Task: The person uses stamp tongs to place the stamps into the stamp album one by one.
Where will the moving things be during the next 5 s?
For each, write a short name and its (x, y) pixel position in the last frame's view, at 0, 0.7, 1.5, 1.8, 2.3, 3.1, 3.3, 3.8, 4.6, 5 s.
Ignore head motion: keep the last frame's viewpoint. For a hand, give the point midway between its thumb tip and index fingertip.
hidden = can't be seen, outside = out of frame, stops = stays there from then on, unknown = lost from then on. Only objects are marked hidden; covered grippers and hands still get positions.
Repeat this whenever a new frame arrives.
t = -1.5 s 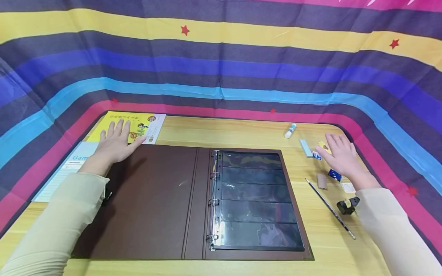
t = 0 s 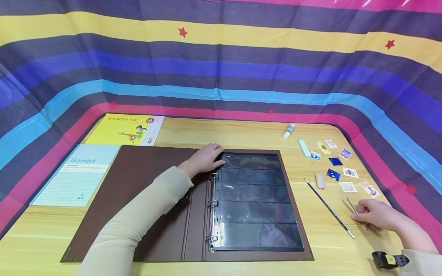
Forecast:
metal stamp tongs: (351, 206) (348, 192) (355, 187) (357, 191) (353, 185) (350, 180) (327, 162) (261, 142) (242, 145) (243, 151)
pale cream stamp: (348, 187) (348, 187) (348, 187) (348, 187) (342, 190) (336, 184) (314, 168) (250, 148) (233, 150) (232, 157)
right hand: (359, 220) (354, 198) (363, 191) (364, 197) (361, 188) (358, 180) (335, 163) (266, 141) (247, 144) (247, 150)

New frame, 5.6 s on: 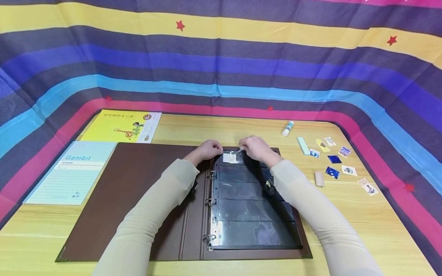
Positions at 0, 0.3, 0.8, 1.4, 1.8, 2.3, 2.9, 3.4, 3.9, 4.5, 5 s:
metal stamp tongs: (239, 151) (245, 144) (291, 149) (320, 151) (342, 157) (347, 159) (338, 176) (335, 163) (334, 162) (336, 163) (339, 160)
right hand: (241, 149) (248, 144) (297, 140) (334, 151) (349, 161) (351, 164) (346, 179) (342, 166) (341, 165) (344, 165) (349, 161)

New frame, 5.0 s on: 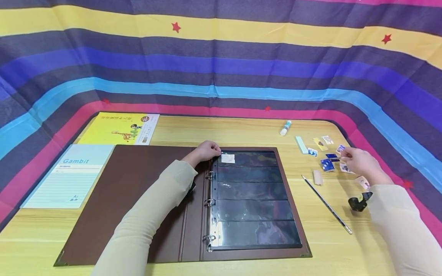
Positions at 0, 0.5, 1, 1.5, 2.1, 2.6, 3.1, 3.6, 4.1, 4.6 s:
metal stamp tongs: (337, 159) (299, 134) (254, 136) (249, 148) (250, 148) (250, 148) (251, 151) (267, 143) (331, 150) (352, 171)
dark blue patterned stamp: (327, 165) (288, 141) (245, 141) (241, 153) (242, 157) stops
right hand: (346, 159) (306, 135) (260, 137) (255, 148) (254, 147) (254, 147) (255, 150) (271, 143) (340, 153) (357, 177)

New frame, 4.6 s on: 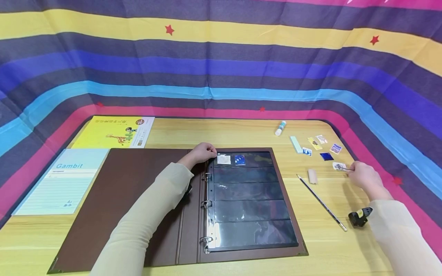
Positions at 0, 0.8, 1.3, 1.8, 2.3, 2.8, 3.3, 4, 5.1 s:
metal stamp tongs: (346, 169) (338, 168) (331, 161) (336, 157) (293, 132) (260, 138) (260, 150) (261, 151) (283, 149)
white stamp with dark picture: (339, 166) (325, 168) (325, 169) (325, 163) (283, 139) (250, 143) (252, 156) stops
left hand: (214, 155) (216, 155) (215, 155) (215, 155) (214, 155) (214, 155) (214, 155) (214, 155) (215, 166)
right hand: (351, 174) (345, 173) (338, 164) (345, 157) (301, 133) (266, 138) (267, 150) (264, 149) (286, 149)

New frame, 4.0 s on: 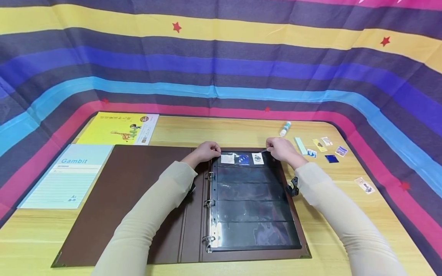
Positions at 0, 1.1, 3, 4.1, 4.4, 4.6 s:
metal stamp tongs: (265, 151) (289, 150) hidden (348, 170) (350, 163) (345, 154)
portrait stamp: (365, 186) (365, 186) hidden (342, 174) (338, 172) (334, 173)
left hand: (218, 154) (219, 166) (218, 169) stops
right hand: (269, 149) (291, 150) unknown

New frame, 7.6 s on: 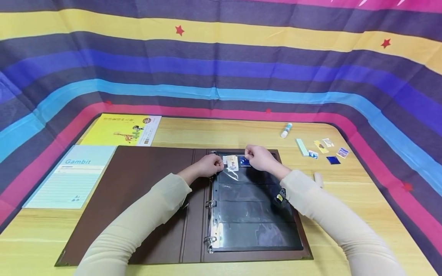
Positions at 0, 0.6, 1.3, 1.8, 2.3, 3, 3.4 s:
metal stamp tongs: (242, 156) (240, 165) (258, 156) (315, 151) (327, 158) (329, 162) (333, 162)
portrait stamp: (233, 163) (230, 175) stops
light blue and white stamp: (313, 154) (313, 154) (313, 154) (313, 154) (318, 158) (322, 161) (324, 162)
right hand: (247, 157) (245, 165) (261, 156) (322, 152) (331, 160) (333, 164) (339, 163)

